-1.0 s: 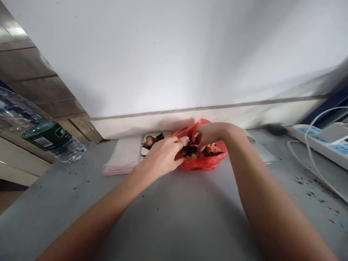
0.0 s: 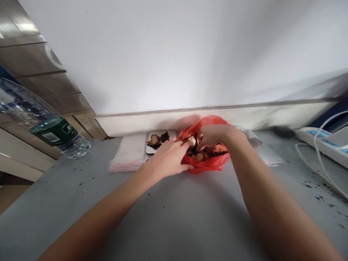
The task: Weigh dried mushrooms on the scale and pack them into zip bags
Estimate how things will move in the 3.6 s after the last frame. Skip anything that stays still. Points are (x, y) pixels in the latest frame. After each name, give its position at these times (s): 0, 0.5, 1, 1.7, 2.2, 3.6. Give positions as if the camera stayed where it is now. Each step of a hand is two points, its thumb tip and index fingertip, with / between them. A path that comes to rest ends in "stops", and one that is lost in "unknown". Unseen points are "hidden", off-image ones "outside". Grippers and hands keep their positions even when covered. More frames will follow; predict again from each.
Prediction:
clear zip bag with red seal: (129, 152) (129, 152) (129, 152) (129, 152) (129, 152) (123, 142)
portion of dark and tan dried mushrooms: (158, 139) (158, 139) (158, 139) (158, 139) (158, 139) (151, 143)
dark dried mushroom slice: hidden hidden (199, 126) (168, 143) (169, 145) hidden
left hand: (188, 165)/(193, 144) (189, 158)/(193, 158) (192, 155)/(193, 154) (134, 142)/(138, 140) (132, 149)/(135, 149) (130, 129)/(127, 128)
right hand: (198, 152)/(203, 147) (203, 148)/(203, 149) (200, 132)/(201, 134) (170, 148)/(169, 146) (170, 135)/(173, 137) (144, 144)/(138, 144)

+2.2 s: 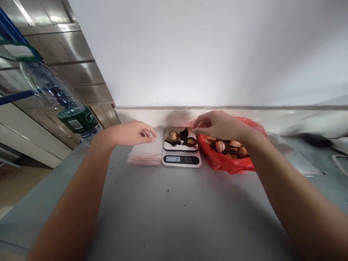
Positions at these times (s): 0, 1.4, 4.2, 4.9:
clear zip bag with red seal: (146, 150) (149, 133) (147, 149) (145, 143)
portion of dark and tan dried mushrooms: (179, 137) (174, 137) (181, 137) (163, 130)
left hand: (153, 143)/(154, 143) (157, 121)/(153, 120) (170, 154)/(163, 139) (169, 138)/(160, 131)
right hand: (193, 131)/(195, 134) (170, 138)/(161, 137) (185, 145)/(181, 142) (166, 120)/(164, 115)

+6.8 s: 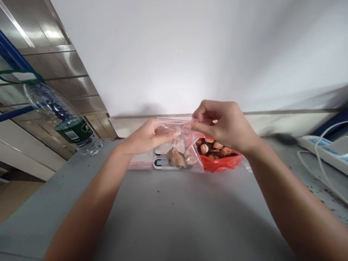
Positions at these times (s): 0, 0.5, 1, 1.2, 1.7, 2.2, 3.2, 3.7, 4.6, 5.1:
clear zip bag with red seal: (177, 145) (177, 138) (174, 132) (174, 139) (174, 140) (173, 140) (176, 143) (175, 146) (181, 146) (184, 142)
portion of dark and tan dried mushrooms: (178, 157) (177, 153) (174, 149) (175, 156) (171, 153) (170, 152) (171, 156) stops
left hand: (186, 137)/(189, 132) (181, 120)/(176, 126) (174, 113)/(170, 123) (173, 118)/(167, 128) (163, 125)/(161, 128) (163, 125)/(162, 130) (170, 126)/(167, 131) (171, 130)/(170, 135) (173, 133)/(172, 141) (180, 141)/(176, 147)
right hand: (181, 124)/(206, 126) (175, 137)/(184, 135) (176, 131)/(189, 139) (178, 129)/(186, 138) (184, 127)/(195, 128) (191, 131)/(200, 136) (187, 136)/(191, 140) (186, 138)/(195, 141) (182, 136)/(192, 138) (181, 127)/(199, 132)

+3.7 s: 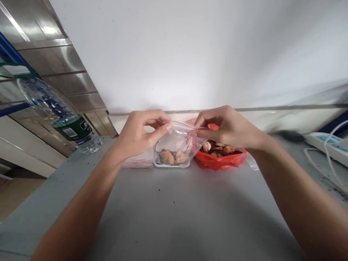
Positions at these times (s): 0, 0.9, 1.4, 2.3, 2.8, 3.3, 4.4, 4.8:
clear zip bag with red seal: (177, 144) (183, 143) (187, 139) (187, 147) (183, 136) (181, 132) (178, 138) (177, 139)
portion of dark and tan dried mushrooms: (172, 157) (174, 157) (175, 156) (175, 161) (173, 152) (171, 148) (165, 152) (165, 152)
left hand: (172, 127)/(172, 133) (174, 130)/(173, 138) (182, 139)/(178, 145) (185, 145)/(180, 150) (179, 133)/(173, 140) (175, 131)/(171, 134) (172, 135)/(166, 143) (171, 135)/(168, 143)
right hand: (188, 136)/(198, 139) (184, 133)/(194, 136) (184, 124)/(203, 128) (181, 119)/(197, 125) (188, 123)/(211, 130) (197, 131)/(212, 134) (214, 132)/(201, 118) (218, 143)/(195, 117)

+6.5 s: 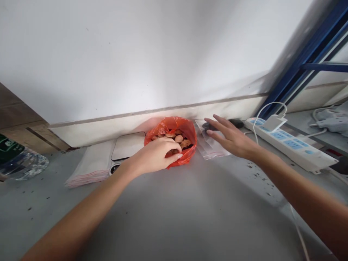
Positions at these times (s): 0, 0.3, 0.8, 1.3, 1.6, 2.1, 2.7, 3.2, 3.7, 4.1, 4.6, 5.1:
clear zip bag with red seal: (211, 142) (209, 141) (199, 142) stops
handful of brown dried mushrooms: hidden hidden hidden hidden hidden hidden (172, 134) (164, 132) (122, 142) (120, 149) (116, 148) (116, 148)
round white dried mushroom piece: hidden hidden hidden hidden hidden hidden hidden (175, 139) (160, 138) (148, 138) (134, 137) (161, 151)
left hand: (179, 154)/(179, 159) (177, 153)/(177, 159) (170, 152)/(171, 158) (150, 163)/(151, 173) (142, 163)/(144, 173) (134, 162)/(137, 171) (136, 164)/(142, 169) (132, 163)/(138, 164) (108, 153)/(114, 151) (120, 159)/(119, 153) (114, 155)/(112, 156) (94, 167)/(98, 164)
right hand: (205, 131)/(202, 121) (199, 127)/(196, 117) (194, 125)/(190, 122) (162, 155)/(162, 149) (160, 158)/(158, 148) (166, 147)/(160, 146) (171, 141)/(167, 134) (166, 136)/(163, 130) (126, 146)/(122, 140) (127, 146)/(122, 141) (132, 132)/(133, 138) (148, 141)/(153, 143)

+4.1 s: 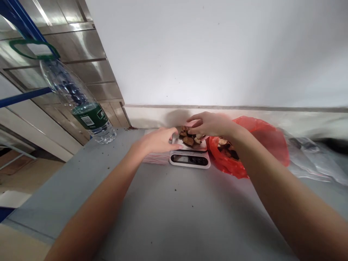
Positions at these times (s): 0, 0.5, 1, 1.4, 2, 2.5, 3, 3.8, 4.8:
round white dried mushroom piece: (235, 133) (216, 128) (249, 151) stops
small pale dried mushroom piece: hidden (199, 137) (199, 137) (199, 137) (197, 144) (198, 145) (222, 140) hidden hidden
clear zip bag with red seal: (156, 156) (156, 156) (156, 156) (156, 156) (156, 156) (156, 156) (156, 156) (156, 156) (163, 143)
left hand: (182, 146)/(176, 140) (179, 141)/(172, 141) (162, 147)/(160, 145) (158, 153)/(156, 148) (156, 158)/(156, 149) (157, 158)/(158, 149) (155, 156)/(155, 156) (160, 156)/(159, 153) (164, 139)/(157, 141)
right hand: (193, 136)/(185, 130) (204, 123)/(207, 129) (222, 137)/(233, 140) (201, 145)/(191, 132) (197, 148)/(200, 148) (199, 149)/(193, 141) (229, 147)/(224, 143) (224, 147)/(238, 145) (227, 143)/(223, 141)

